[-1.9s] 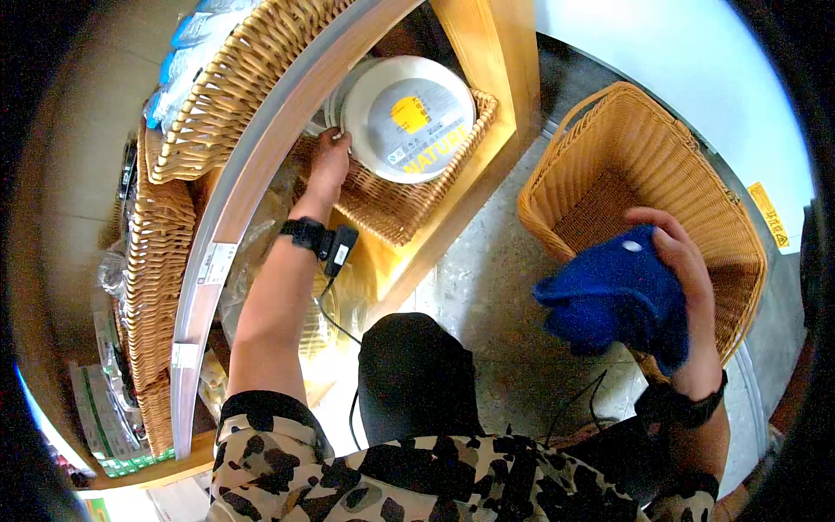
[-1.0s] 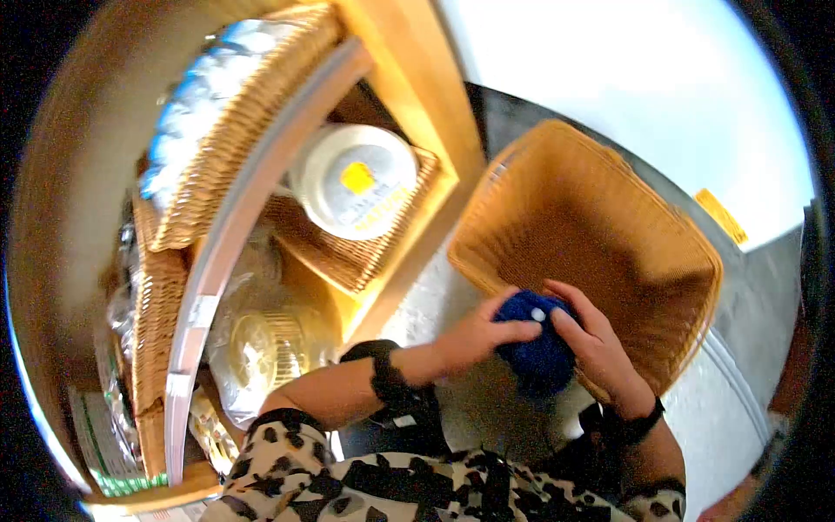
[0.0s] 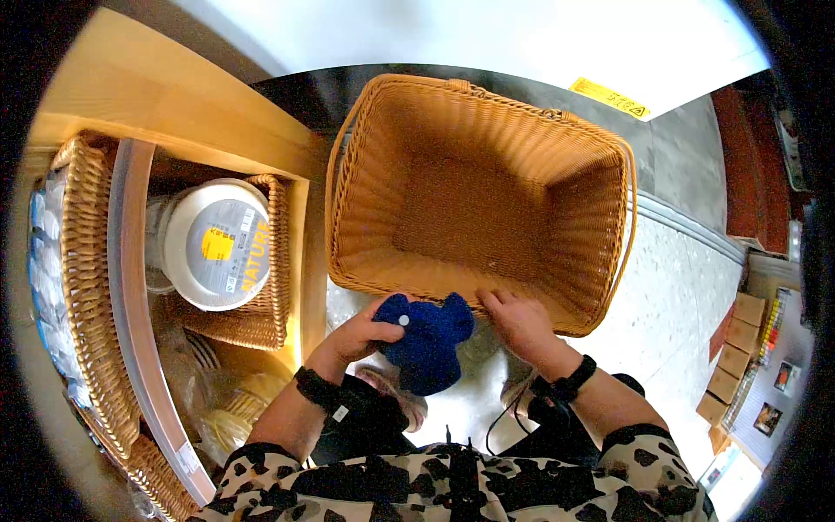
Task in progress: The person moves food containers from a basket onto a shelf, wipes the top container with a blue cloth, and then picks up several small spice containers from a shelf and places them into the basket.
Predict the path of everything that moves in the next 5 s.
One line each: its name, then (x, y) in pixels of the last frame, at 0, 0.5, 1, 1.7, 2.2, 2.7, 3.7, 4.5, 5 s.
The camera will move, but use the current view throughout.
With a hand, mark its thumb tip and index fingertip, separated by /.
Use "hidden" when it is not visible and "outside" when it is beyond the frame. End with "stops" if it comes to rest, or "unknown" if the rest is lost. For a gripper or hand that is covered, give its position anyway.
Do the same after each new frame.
blue cloth: (425, 341) (422, 362) (371, 487) hidden hidden hidden hidden hidden hidden
left hand: (399, 333)/(417, 304) (406, 347)/(419, 327) (337, 468)/(367, 446) unknown
right hand: (500, 318)/(485, 296) (494, 308)/(482, 290) (476, 345)/(473, 300) unknown

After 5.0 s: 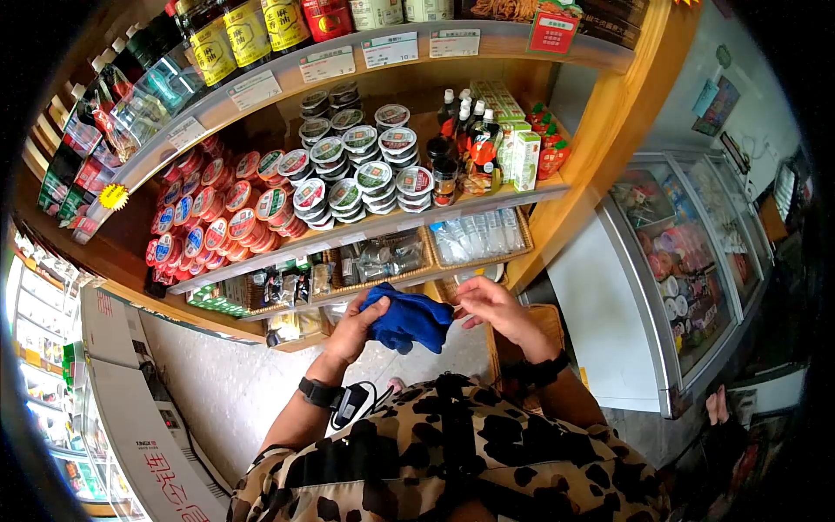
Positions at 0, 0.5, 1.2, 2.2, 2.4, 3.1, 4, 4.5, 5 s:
blue cloth: (408, 318) (409, 311) (417, 321) (324, 321) (319, 320) (351, 307) stops
left hand: (385, 298)/(392, 295) (384, 295)/(387, 287) (389, 312)/(391, 303) (295, 313)/(302, 304) (288, 316)/(296, 308) (319, 306)/(325, 298) stops
right hand: (465, 299)/(459, 294) (536, 272)/(531, 269) (538, 253)/(534, 252) (455, 120)/(476, 86) (437, 108)/(458, 76) (441, 103)/(450, 87) (439, 100)/(448, 88) (439, 98)/(455, 91) (441, 102)/(455, 90)

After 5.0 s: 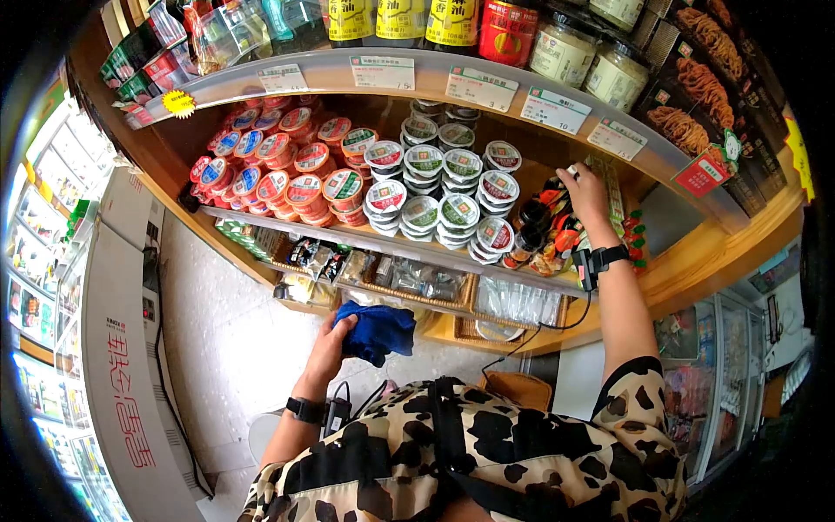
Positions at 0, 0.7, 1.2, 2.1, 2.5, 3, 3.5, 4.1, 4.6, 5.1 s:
blue cloth: (376, 331) (375, 337) (374, 339) (373, 342) (375, 339) (379, 334) (396, 337) (433, 364) (477, 397) (471, 413)
bunch of small sauce bottles with white caps: (557, 222) (559, 221) (560, 214) (580, 199) (591, 213) (604, 249) (586, 368) (558, 422) (546, 429) (536, 426)
left hand: (351, 317)/(357, 311) (349, 323)/(355, 312) (350, 325)/(357, 316) (348, 328)/(356, 319) (350, 323)/(360, 317) (356, 314)/(364, 307) (382, 314)/(387, 312) (431, 345)/(430, 337) (481, 380)/(473, 374) (480, 394)/(471, 391)
right hand: (559, 170)/(576, 163) (561, 171)/(575, 167) (567, 163)/(579, 165) (607, 151)/(617, 146) (627, 165)/(637, 161) (651, 210)/(661, 214) (628, 346)/(637, 348) (595, 413)/(600, 419) (582, 420)/(586, 426) (569, 415)/(570, 421)

